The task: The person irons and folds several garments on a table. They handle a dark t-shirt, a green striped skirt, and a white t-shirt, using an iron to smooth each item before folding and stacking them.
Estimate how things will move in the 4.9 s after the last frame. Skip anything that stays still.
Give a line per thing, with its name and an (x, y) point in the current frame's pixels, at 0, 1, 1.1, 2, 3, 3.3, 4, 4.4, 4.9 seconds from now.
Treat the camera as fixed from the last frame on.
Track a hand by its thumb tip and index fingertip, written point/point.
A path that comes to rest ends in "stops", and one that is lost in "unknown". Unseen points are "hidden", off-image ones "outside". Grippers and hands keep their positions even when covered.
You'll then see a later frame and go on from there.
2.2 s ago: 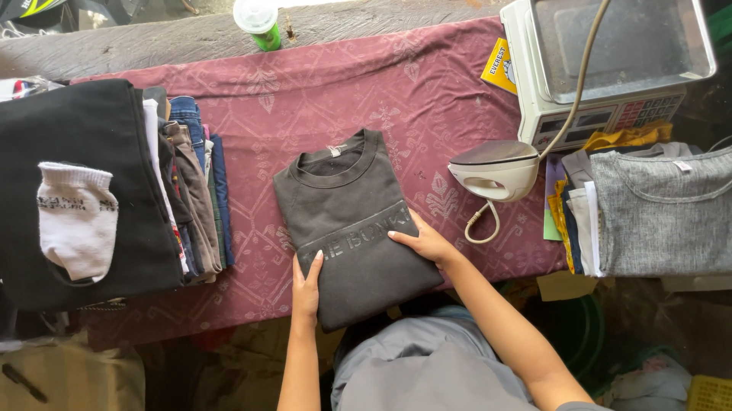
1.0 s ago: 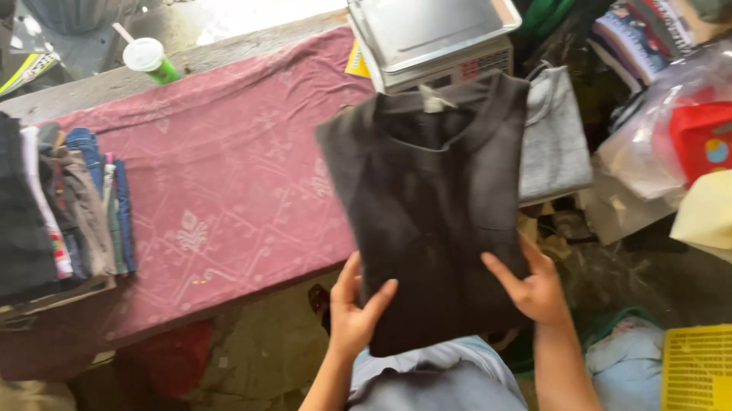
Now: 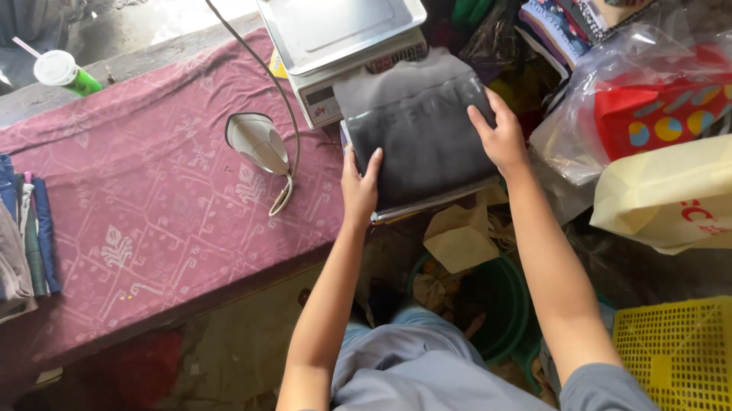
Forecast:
dark gray t-shirt: (417, 135) (416, 140) (415, 132) (260, 310) (166, 250) (171, 251) (159, 262) (169, 278) (162, 277)
left hand: (378, 154)/(363, 139) (382, 152)/(365, 131) (383, 143)/(356, 115) (195, 330)/(204, 303) (136, 295)/(136, 294) (126, 280)/(123, 282) (125, 316)/(123, 276) (89, 289)/(101, 284) (158, 270)/(132, 251)
right hand: (471, 113)/(478, 91) (463, 113)/(478, 93) (461, 103)/(476, 82) (315, 279)/(309, 268) (217, 244)/(223, 236) (213, 231)/(232, 229) (221, 280)/(183, 248) (180, 229)/(195, 199) (164, 274)/(154, 244)

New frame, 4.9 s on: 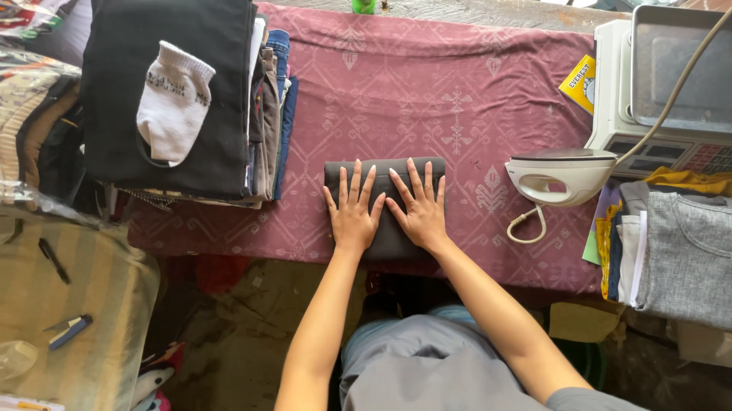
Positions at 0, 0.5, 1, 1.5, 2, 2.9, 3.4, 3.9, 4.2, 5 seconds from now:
dark gray t-shirt: (385, 205) (382, 206) (390, 247) (593, 334) outside (729, 245) (720, 255) stops
left hand: (384, 197)/(373, 168) (354, 193)/(333, 170) (349, 244)/(355, 235) (555, 326)/(550, 313) outside/(693, 227) (706, 241)/(673, 226) outside outside outside (623, 388)/(659, 368)
right hand: (386, 203)/(392, 171) (397, 198)/(408, 166) (440, 241)/(459, 228) (693, 365)/(714, 351) outside outside outside outside outside (676, 382)/(731, 389)

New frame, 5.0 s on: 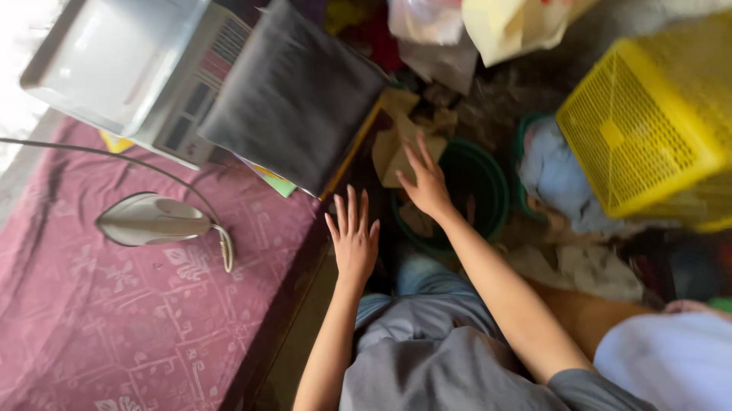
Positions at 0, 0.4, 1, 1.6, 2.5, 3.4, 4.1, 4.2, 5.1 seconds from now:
green striped skirt: hidden (456, 188) (456, 188) (452, 194) (436, 241) (295, 365) (133, 348) (146, 350) (168, 327)
left hand: (379, 225)/(363, 195) (412, 277)/(401, 263) (455, 236)/(453, 234) (448, 226)/(445, 226) (431, 245)/(428, 238) outside/(261, 399) outside outside (132, 340)/(109, 360)
right hand: (399, 172)/(407, 138) (460, 253)/(476, 237) (479, 233)/(485, 224) (455, 216)/(451, 198) (445, 246)/(435, 236) (333, 325)/(324, 334) (188, 286)/(180, 253) (206, 296)/(199, 268) (160, 276)/(155, 254)

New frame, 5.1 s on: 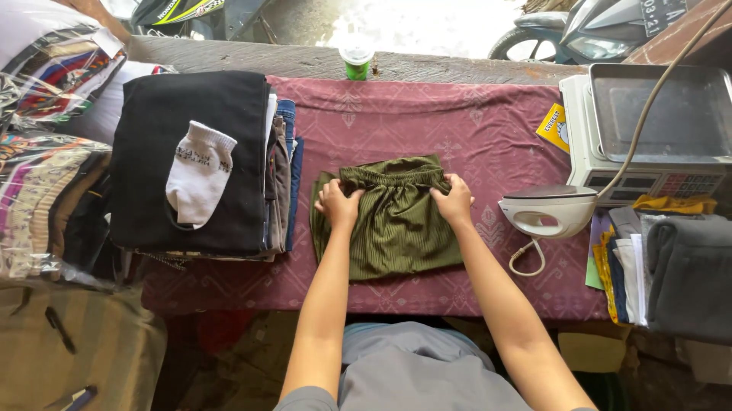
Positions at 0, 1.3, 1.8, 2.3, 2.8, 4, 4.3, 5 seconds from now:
green striped skirt: (392, 219) (400, 213) (412, 212) (430, 205) (426, 211) (415, 207) stops
white electric iron: (548, 211) (548, 211) (548, 211) (548, 211) (548, 211) (544, 209) (514, 217) (453, 232)
left hand: (363, 190)/(336, 178) (366, 256)/(352, 228) (366, 187)/(346, 166) (452, 177)/(437, 154) (422, 184)/(420, 155) (388, 223)/(387, 196) (365, 203)/(350, 185) (362, 195)/(344, 188)
right hand: (431, 188)/(445, 172) (378, 288)/(383, 234) (414, 272)/(393, 233) (453, 256)/(461, 248) (447, 254)/(468, 232) (539, 218)/(570, 218) (515, 202)/(529, 207) (445, 208)/(468, 214)

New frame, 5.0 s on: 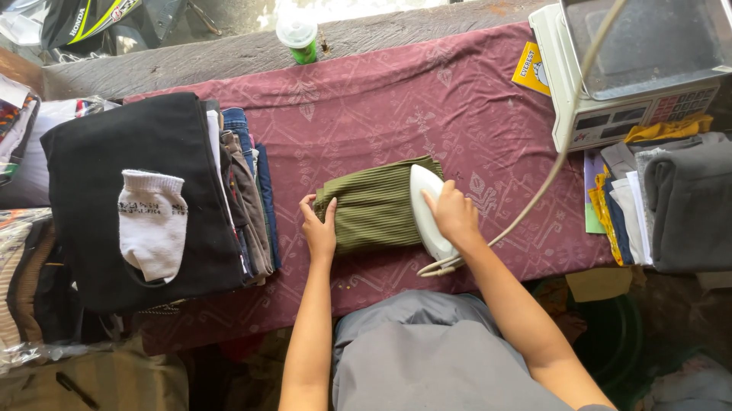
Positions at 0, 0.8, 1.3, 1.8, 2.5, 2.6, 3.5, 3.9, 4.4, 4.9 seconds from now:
green striped skirt: (380, 207) (380, 207) (380, 207) (380, 207) (382, 203) (365, 202) (391, 193) stops
white electric iron: (436, 215) (435, 206) (378, 230) (435, 220) (494, 221) (505, 220) (479, 213) (444, 205) (407, 186) (409, 171)
left hand: (333, 200)/(315, 196) (310, 211)/(306, 201) (295, 240)/(297, 225) (340, 226)/(317, 217) (348, 202)/(342, 191) (349, 196)/(331, 183) (364, 209)/(356, 189) (339, 201)/(333, 204) (337, 208)/(333, 202) (336, 213)/(329, 204)
right hand: (422, 192)/(448, 193) (422, 187)/(451, 186) (348, 223)/(368, 208) (410, 203)/(436, 200) (486, 195)/(502, 205) (498, 194)/(514, 206) (471, 190)/(494, 196) (439, 178)/(462, 183) (391, 178)/(419, 174) (397, 149)/(424, 146)

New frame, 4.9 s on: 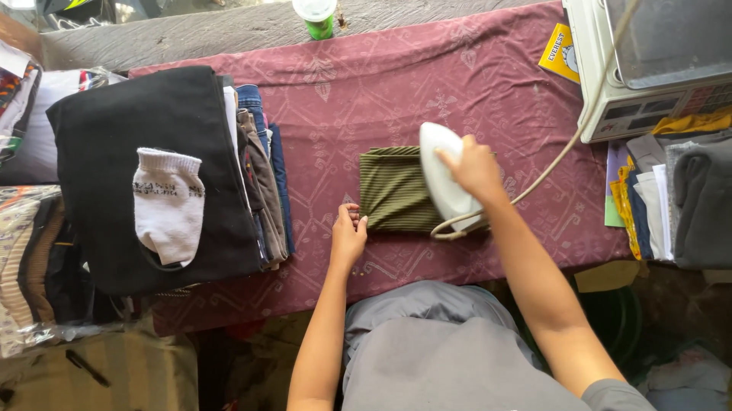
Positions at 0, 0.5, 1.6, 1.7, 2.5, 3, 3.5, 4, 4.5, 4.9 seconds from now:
green striped skirt: (415, 191) (415, 191) (421, 207) (416, 213) (418, 213) (410, 292) (632, 278) outside outside outside
white electric iron: (451, 178) (536, 126) (487, 130) stops
left hand: (364, 217)/(356, 207) (371, 212)/(354, 206) (389, 215)/(381, 198) (396, 222)/(382, 197) (374, 246)/(353, 233) (379, 305)/(372, 286) (576, 297)/(564, 257) outside outside outside
right hand: (435, 152)/(463, 148) (544, 129)/(556, 124) (400, 263)/(404, 210) (404, 246)/(398, 204) (462, 222)/(491, 209) (458, 282)/(453, 268) (722, 285)/(715, 259) outside outside outside

